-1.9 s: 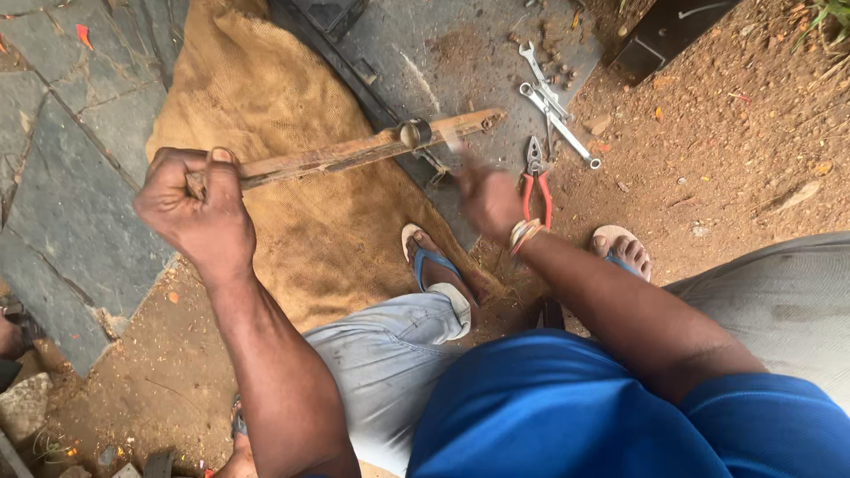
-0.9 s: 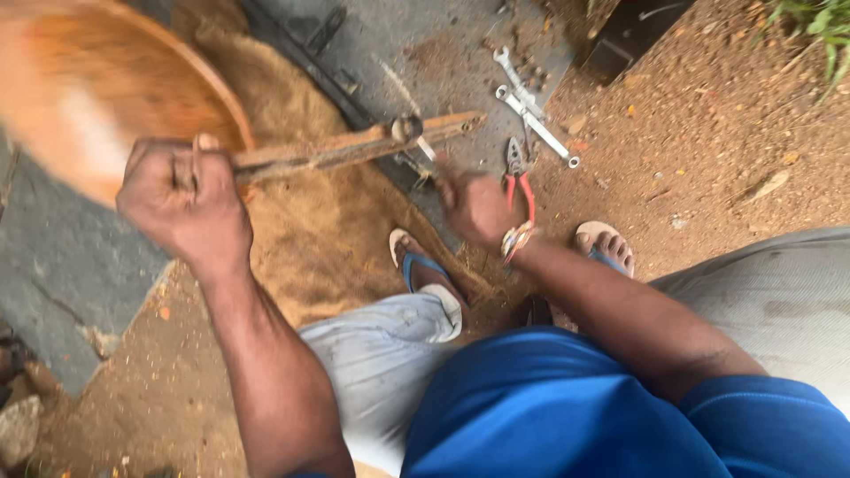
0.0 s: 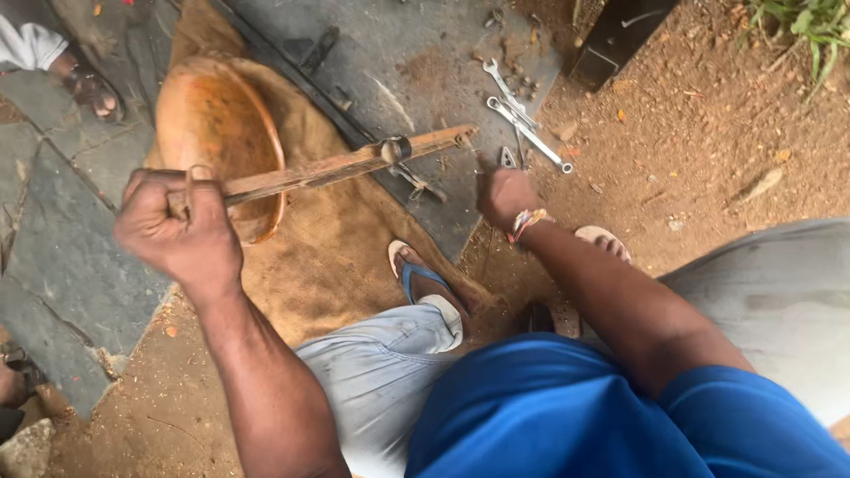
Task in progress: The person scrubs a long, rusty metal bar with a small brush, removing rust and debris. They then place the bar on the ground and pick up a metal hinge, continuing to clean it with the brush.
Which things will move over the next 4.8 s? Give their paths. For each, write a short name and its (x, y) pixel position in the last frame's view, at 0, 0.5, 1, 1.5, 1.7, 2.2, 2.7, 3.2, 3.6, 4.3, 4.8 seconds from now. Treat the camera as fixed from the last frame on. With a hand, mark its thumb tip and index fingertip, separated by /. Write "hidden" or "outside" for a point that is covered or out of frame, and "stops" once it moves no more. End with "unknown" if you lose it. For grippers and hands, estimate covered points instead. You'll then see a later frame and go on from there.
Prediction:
long rusty metal bar: (332, 169) (315, 166) (319, 157) (317, 159) (317, 166) (310, 158) (301, 150) (299, 150) (291, 155) (296, 151) (308, 158)
green-handled screwdriver: (481, 161) (484, 150) (439, 148) (422, 154) (466, 157) (442, 135) (398, 137) (392, 147) (447, 132) (414, 138) (333, 158)
left hand: (192, 178)/(196, 195) (178, 191)/(186, 200) (178, 191)/(186, 206) (173, 160)/(185, 189) (171, 158)/(177, 176) (156, 186)/(144, 147) (158, 174)/(152, 142) (149, 171)/(136, 131) (122, 169)/(99, 139) (126, 178)/(112, 155) (155, 168)/(139, 150)
right hand: (480, 171)/(483, 206) (484, 162)/(487, 144) (455, 175)/(451, 153) (450, 184)/(447, 171) (458, 166)/(456, 145) (435, 151)/(428, 146) (423, 166)/(411, 127) (411, 186)/(406, 157) (449, 146)/(449, 133) (429, 144)/(416, 131) (386, 195)/(370, 166)

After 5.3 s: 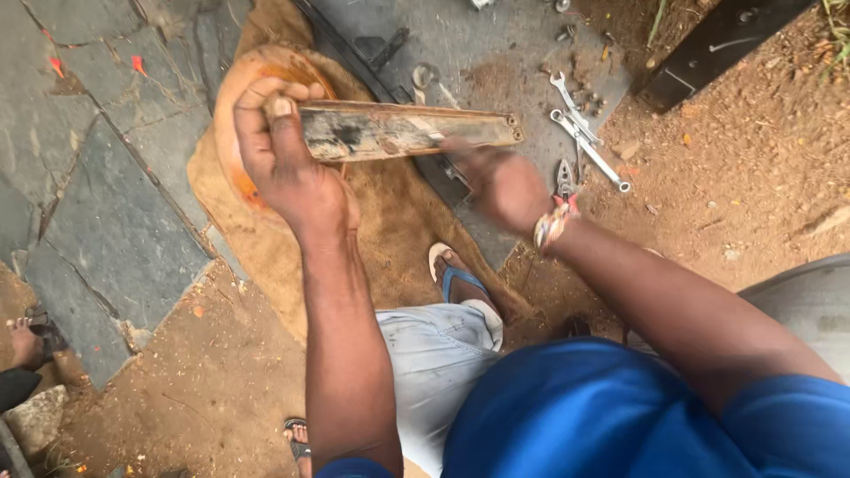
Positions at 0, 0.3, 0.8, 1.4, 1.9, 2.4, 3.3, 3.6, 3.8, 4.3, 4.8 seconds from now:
long rusty metal bar: (402, 130) (403, 115) (439, 146) (477, 178) (516, 208) (499, 179) (497, 167) (497, 176) (498, 177) (511, 197) (521, 197)
green-handled screwdriver: (442, 141) (524, 149) (561, 169) (557, 185) (551, 195) (544, 203) hidden hidden hidden hidden hidden
left hand: (278, 97)/(276, 84) (298, 100)/(283, 84) (529, 231)/(533, 191) (656, 402)/(662, 385) (536, 233)/(485, 218) (538, 228)/(532, 230) (543, 235)/(523, 213) (544, 244)/(525, 219) (545, 245)/(529, 223) (549, 242)/(550, 231) (552, 230)/(530, 223)
right hand: (479, 179)/(460, 145) (526, 171)/(526, 155) (555, 147)/(533, 155) (556, 201)/(541, 200) (547, 206)/(536, 202) (536, 213)/(531, 213) (540, 233)/(536, 233) (544, 234)/(538, 229) (544, 241)/(537, 241) (550, 243)/(535, 251) (550, 264)/(551, 245)

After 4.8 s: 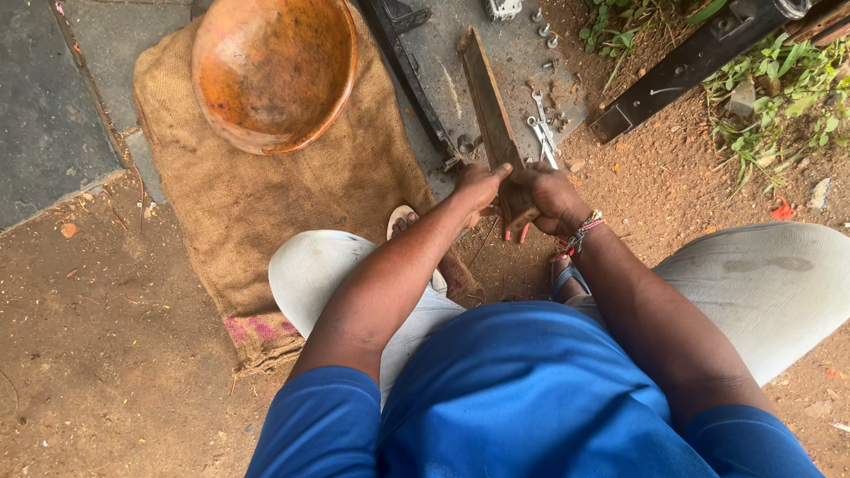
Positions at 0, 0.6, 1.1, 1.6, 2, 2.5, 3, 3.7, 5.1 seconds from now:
long rusty metal bar: (494, 126) (496, 135) (477, 85) (466, 89) (463, 102) (461, 98) (459, 101) (459, 103) (452, 93)
green-handled screwdriver: hidden (530, 168) (519, 127) (512, 123) (513, 136) (509, 138) (510, 141) (508, 147) (504, 138)
black metal beam with brackets: (388, 40) (388, 40) (388, 40) (388, 40) (388, 40) (361, 7) outside outside outside
orange basin: (274, 69) (274, 69) (274, 69) (274, 69) (274, 69) (274, 69) (274, 69) (274, 69) (250, 51)
left hand: (508, 164)/(484, 170) (498, 167)/(488, 174) (486, 140)/(482, 150) (437, 134)/(438, 143) (444, 143)/(429, 147) (438, 131)/(435, 140) (406, 112)/(403, 118) (399, 77)/(360, 60) (274, 115)/(269, 114)
right hand: (511, 171)/(508, 168) (517, 173)/(516, 177) (506, 135)/(505, 143) (500, 132)/(500, 142) (501, 144)/(506, 157) (499, 144)/(508, 152) (498, 146)/(506, 157) (502, 149)/(508, 161) (494, 144)/(504, 154)

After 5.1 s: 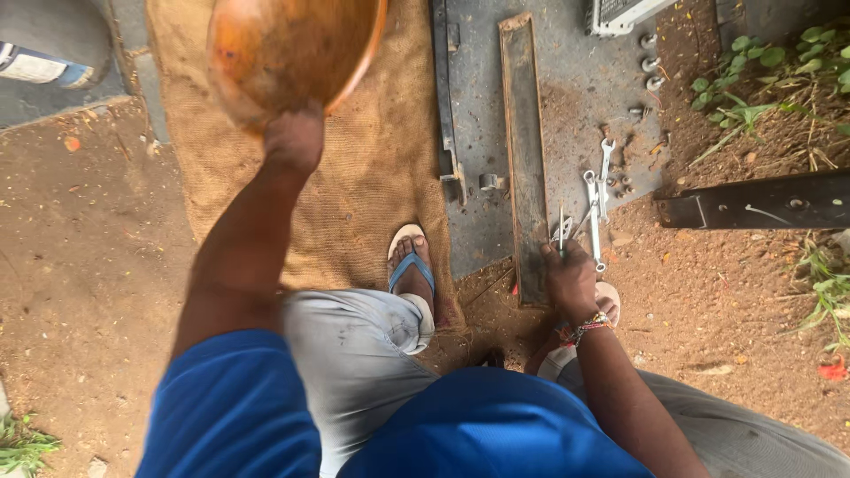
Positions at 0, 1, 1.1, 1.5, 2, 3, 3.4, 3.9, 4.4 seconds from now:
green-handled screwdriver: (560, 246) (561, 247) (558, 244) (558, 246) (549, 249) (509, 233) stops
black metal beam with brackets: (441, 40) (441, 40) (441, 40) (456, 26) (456, 81) (453, 101) (428, 102) (437, 105) (439, 109)
orange basin: (297, 40) (292, 194) stops
left hand: (311, 116)/(306, 110) (452, 149)/(421, 121) (474, 151)/(454, 143) (463, 173)/(450, 167) (454, 186)/(460, 183) (461, 148)/(475, 160) (444, 155)/(471, 162) (417, 149)/(470, 156) (417, 149)/(469, 153)
right hand: (547, 247)/(553, 264) (547, 248)/(550, 264) (548, 242)/(551, 260) (542, 247)/(549, 253) (541, 251)/(543, 255) (493, 244)/(501, 250) (488, 243)/(491, 248) (486, 238)/(489, 227) (486, 240)/(488, 230)

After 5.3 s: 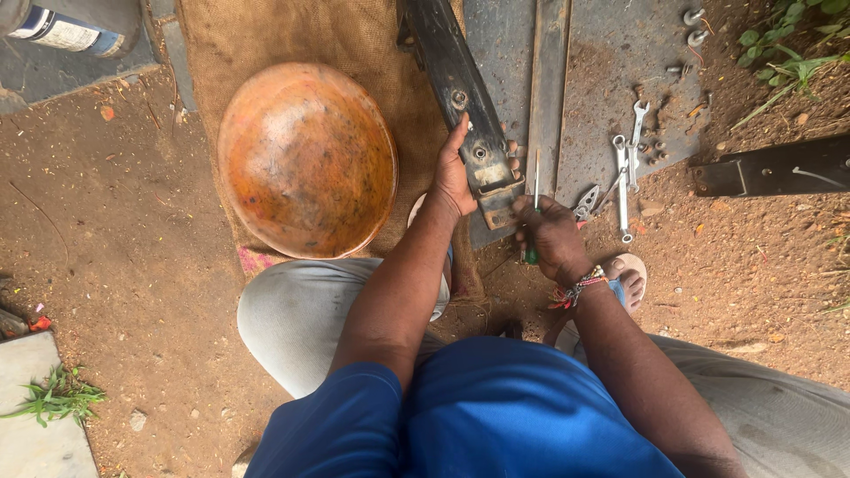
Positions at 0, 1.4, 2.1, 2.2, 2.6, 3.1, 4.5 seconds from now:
green-handled screwdriver: (535, 207) (568, 223) (570, 247) (576, 241) (560, 203) (403, 169) (401, 164)
black metal beam with brackets: (449, 66) (435, 74) (436, 63) (443, 57) (432, 31) stops
left hand: (460, 114)/(504, 127) (472, 142)/(472, 148) (473, 171)/(440, 158) (486, 167)/(451, 148) (566, 185)/(570, 184) (417, 179)/(419, 179) (409, 170)/(409, 174)
right hand: (516, 206)/(514, 206) (549, 228)/(558, 232) (558, 248)/(562, 252) (571, 237)/(569, 245) (585, 214)/(584, 203) (695, 103)/(699, 102) (653, 48)/(674, 35)

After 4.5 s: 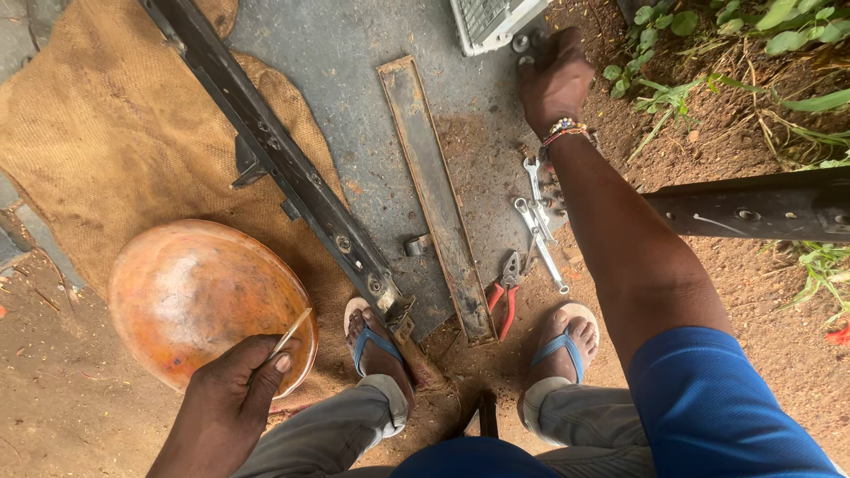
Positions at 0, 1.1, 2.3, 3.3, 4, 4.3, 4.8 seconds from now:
left hand: (285, 358)/(293, 349) (287, 354)/(290, 347) (296, 350)/(292, 347) (297, 352)/(296, 343) (302, 348)/(295, 346) (297, 353)/(294, 341) (302, 355)/(297, 349)
right hand: (529, 60)/(546, 42) (553, 90)/(549, 92) (554, 131)/(561, 145) (549, 72)/(554, 69) (548, 148)/(557, 156) (568, 118)/(581, 130) (561, 100)/(571, 117)

